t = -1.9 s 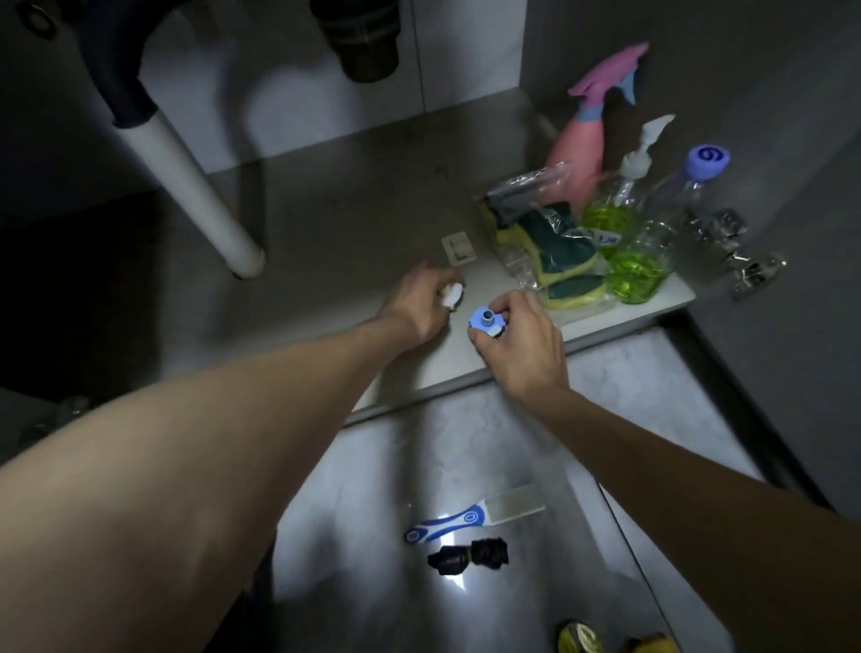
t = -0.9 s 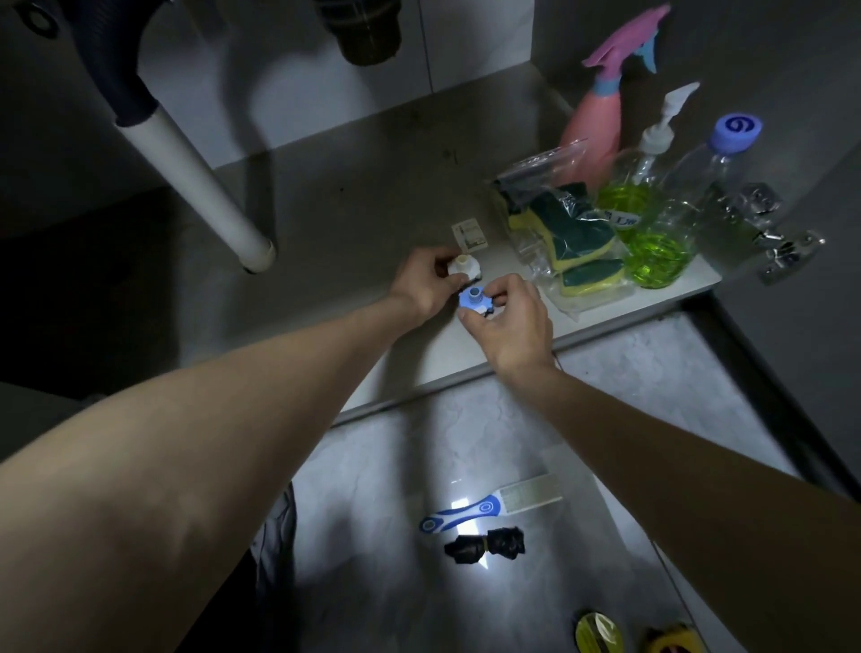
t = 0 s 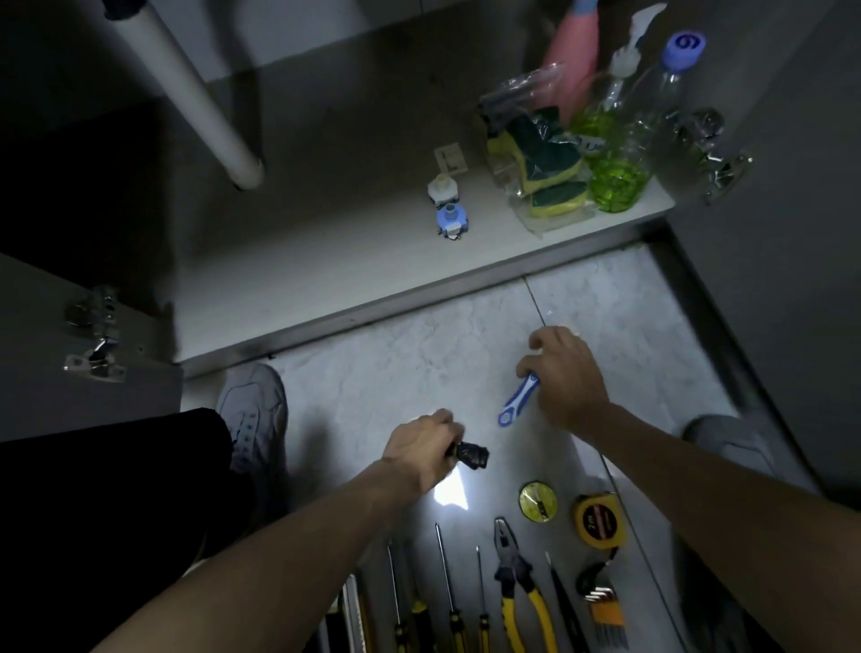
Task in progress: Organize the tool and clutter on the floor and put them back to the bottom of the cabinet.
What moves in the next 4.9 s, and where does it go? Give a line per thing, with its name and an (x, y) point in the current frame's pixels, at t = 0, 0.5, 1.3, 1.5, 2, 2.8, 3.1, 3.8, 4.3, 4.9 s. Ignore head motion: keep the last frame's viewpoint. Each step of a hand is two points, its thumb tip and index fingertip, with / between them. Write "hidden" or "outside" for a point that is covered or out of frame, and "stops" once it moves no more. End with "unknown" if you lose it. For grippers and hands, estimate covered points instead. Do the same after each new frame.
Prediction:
blue and white brush: (533, 380) (556, 371) (520, 208) (482, 180) (476, 200) (487, 202) stops
black rolled bundle: (461, 452) (438, 415) (412, 275) (406, 243) (426, 218) (436, 215) stops
claw hammer: hidden (307, 637) (307, 637) (307, 637) (307, 637) (307, 637) (307, 637) (311, 621) (340, 598) (346, 561)
adjustable wrench: (335, 626) (335, 626) (335, 626) (335, 626) (335, 626) (335, 626) (335, 626) (335, 626) (335, 626) (389, 615)
yellow utility knife: (355, 617) (355, 617) (355, 617) (355, 617) (355, 617) (355, 617) (355, 617) (375, 589) (446, 559) (458, 541)
left hand: (455, 450)/(458, 439) (435, 427)/(426, 427) (412, 283)/(401, 292) (407, 249)/(395, 257) (424, 201)/(417, 223) (408, 236)/(410, 245) (363, 432)/(369, 436) outside (343, 650)/(336, 639) (348, 597)/(347, 589)
right hand: (540, 382)/(528, 377) (538, 406)/(563, 398) (510, 245)/(527, 250) (494, 195)/(510, 191) (493, 239)/(499, 218) (494, 282)/(490, 267) (451, 448)/(445, 453) outside (417, 589)/(419, 587) (383, 621)/(408, 618)

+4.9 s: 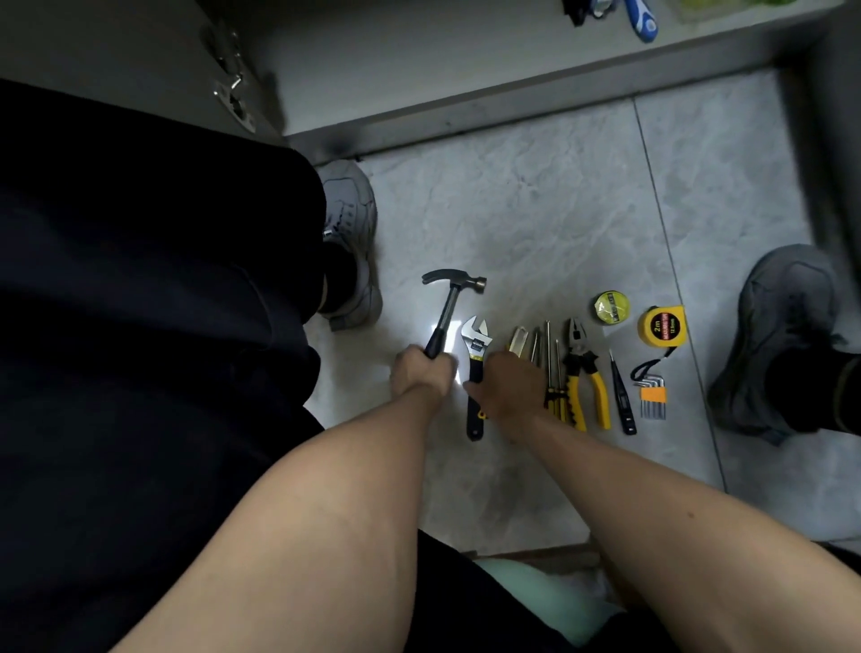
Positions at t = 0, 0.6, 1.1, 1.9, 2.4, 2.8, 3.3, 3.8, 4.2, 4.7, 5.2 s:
claw hammer: (439, 337) (435, 302) (437, 100) (306, 34) (289, 37) stops
adjustable wrench: (476, 376) (485, 370) (581, 163) (428, 24) (405, 43) (404, 45) (400, 51) (340, 58) (325, 65) (315, 46) (315, 46)
left hand: (447, 355)/(437, 358) (444, 312)/(437, 315) (444, 140)/(439, 153) (312, 37)/(305, 68) (298, 53)/(287, 62) (297, 59)/(292, 66) (289, 74)/(287, 72) (286, 89)/(285, 64) (290, 89)/(288, 69) (360, 89)/(361, 75) (519, 361)/(514, 358)
right hand: (466, 384)/(487, 384) (477, 356)/(499, 376) (592, 169)/(581, 189) (411, 23)/(422, 32) (405, 65)/(403, 50) (415, 72)/(410, 43) (408, 75)/(408, 60) (336, 66)/(343, 53) (319, 75)/(327, 59) (485, 150)/(479, 148) (626, 384)/(627, 385)

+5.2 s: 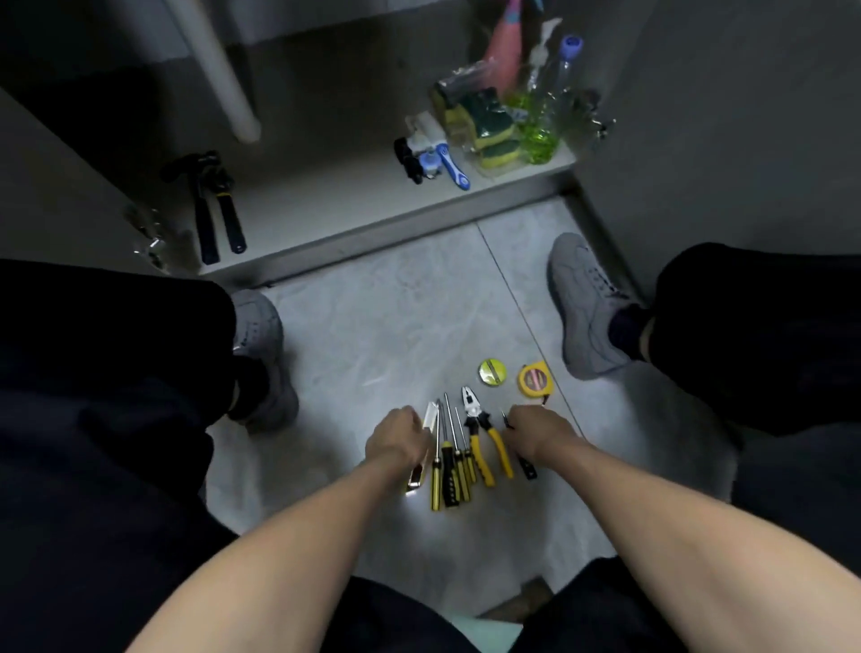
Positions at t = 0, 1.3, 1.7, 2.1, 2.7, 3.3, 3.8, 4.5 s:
yellow utility knife: (422, 447) (414, 444) (398, 418) (391, 403) (308, 270) (230, 203) (268, 201) (246, 210)
yellow-handled pliers: (480, 429) (478, 429) (471, 432) (476, 419) (401, 250) (302, 198) (310, 192) (301, 192)
left hand: (421, 429)/(418, 428) (429, 460)/(419, 465) (403, 438)/(397, 438) (401, 416)/(400, 430) (316, 276)/(315, 288) (237, 211)/(227, 211) (266, 203)/(253, 198) (249, 205)/(235, 207)
right hand: (512, 431)/(516, 433) (464, 457)/(493, 424) (474, 441)/(487, 428) (466, 432)/(480, 428) (382, 255)/(396, 262) (282, 194)/(300, 189) (310, 215)/(321, 178) (297, 222)/(315, 190)

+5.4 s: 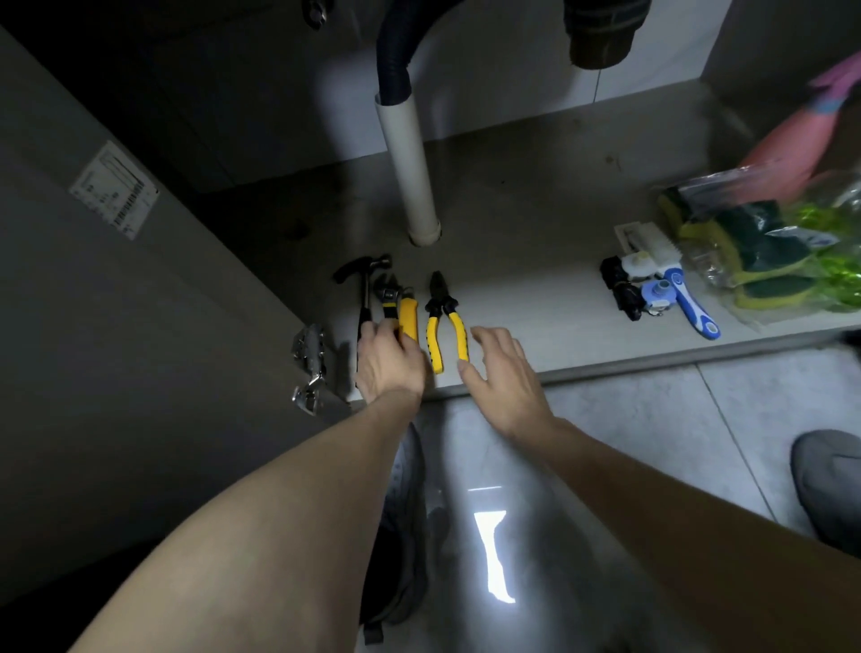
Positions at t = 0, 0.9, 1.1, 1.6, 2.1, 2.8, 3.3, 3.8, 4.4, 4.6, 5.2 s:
medium yellow screwdriver: hidden outside outside outside outside (476, 314) (464, 319) stops
black and yellow grip screwdriver: outside outside outside outside outside (556, 309) (517, 306) (498, 308) (481, 315) (496, 335) (496, 335)
left hand: (401, 332)/(397, 325) outside outside outside outside (492, 323)/(473, 315) (469, 319)/(460, 313) (464, 315)/(458, 312) (440, 327)/(444, 322) (453, 359)/(456, 356) outside
right hand: (464, 359)/(472, 330) outside outside outside outside (549, 328)/(563, 331) (510, 323)/(532, 315) (488, 334)/(504, 316) (486, 334)/(486, 322) (531, 367)/(521, 363) outside

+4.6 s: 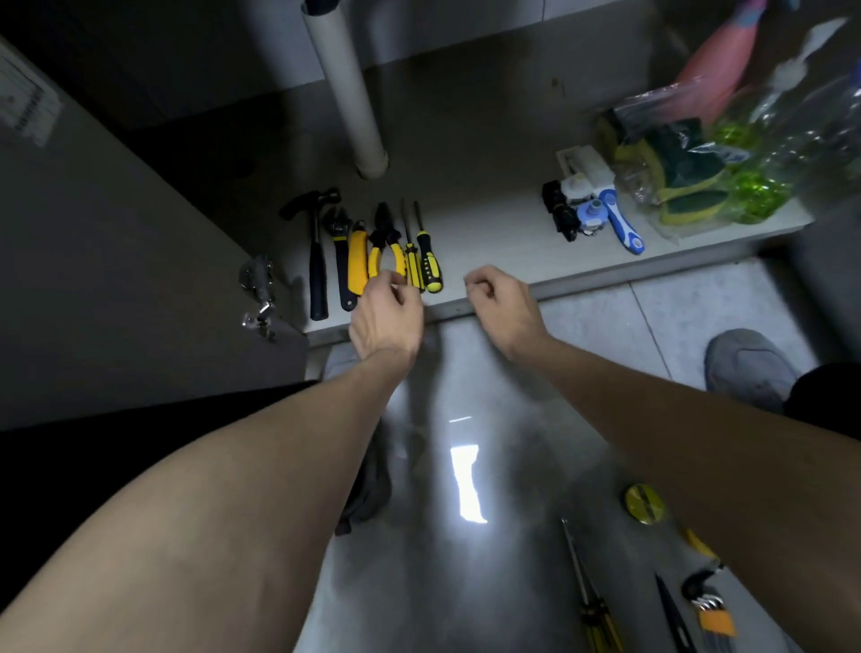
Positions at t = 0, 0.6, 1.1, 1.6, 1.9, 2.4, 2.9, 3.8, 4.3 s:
long yellow screwdriver: (588, 606) (588, 606) (550, 584) (505, 499) (472, 308) (452, 257) (451, 244) stops
small yellow screwdriver: (597, 600) (597, 600) (597, 600) (565, 533) (525, 339) (494, 236) (484, 246) (483, 245) (463, 253)
left hand: (399, 283)/(403, 281) (585, 615)/(581, 618) (586, 623)/(561, 616) (523, 530)/(512, 538) (482, 327)/(472, 328) (457, 250)/(442, 236) (451, 247)/(440, 232) (447, 232)/(435, 238) (409, 260)/(404, 251)
right hand: (473, 287)/(465, 285) (643, 635)/(640, 631) (633, 619)/(637, 621) (572, 552)/(587, 558) (521, 352)/(533, 356) (490, 243)/(500, 244) (484, 252)/(494, 253) (479, 249)/(489, 252) (459, 254)/(468, 258)

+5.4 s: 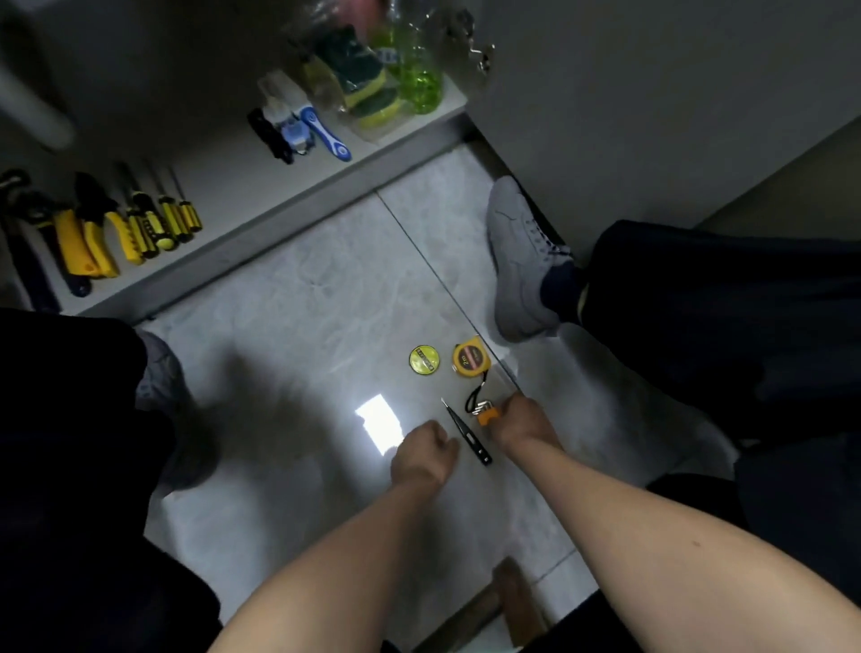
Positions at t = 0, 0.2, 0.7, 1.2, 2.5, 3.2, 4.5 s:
black tester pen: (468, 434) (467, 432) (423, 419) (278, 362) (212, 198) (205, 205) (191, 192)
hex key set in orange holder: (487, 415) (486, 412) (468, 408) (348, 316) (230, 187) (230, 187) (222, 192)
left hand: (455, 439)/(444, 447) (467, 413)/(450, 426) (426, 421)/(422, 428) (276, 363)/(278, 367) (200, 157)/(191, 170) (183, 167)/(175, 165) (387, 353)/(382, 335)
right hand: (490, 414)/(502, 414) (485, 413)/(502, 406) (461, 410)/(479, 405) (344, 323)/(353, 318) (238, 188)/(241, 177) (240, 185)/(241, 177) (462, 375)/(474, 348)

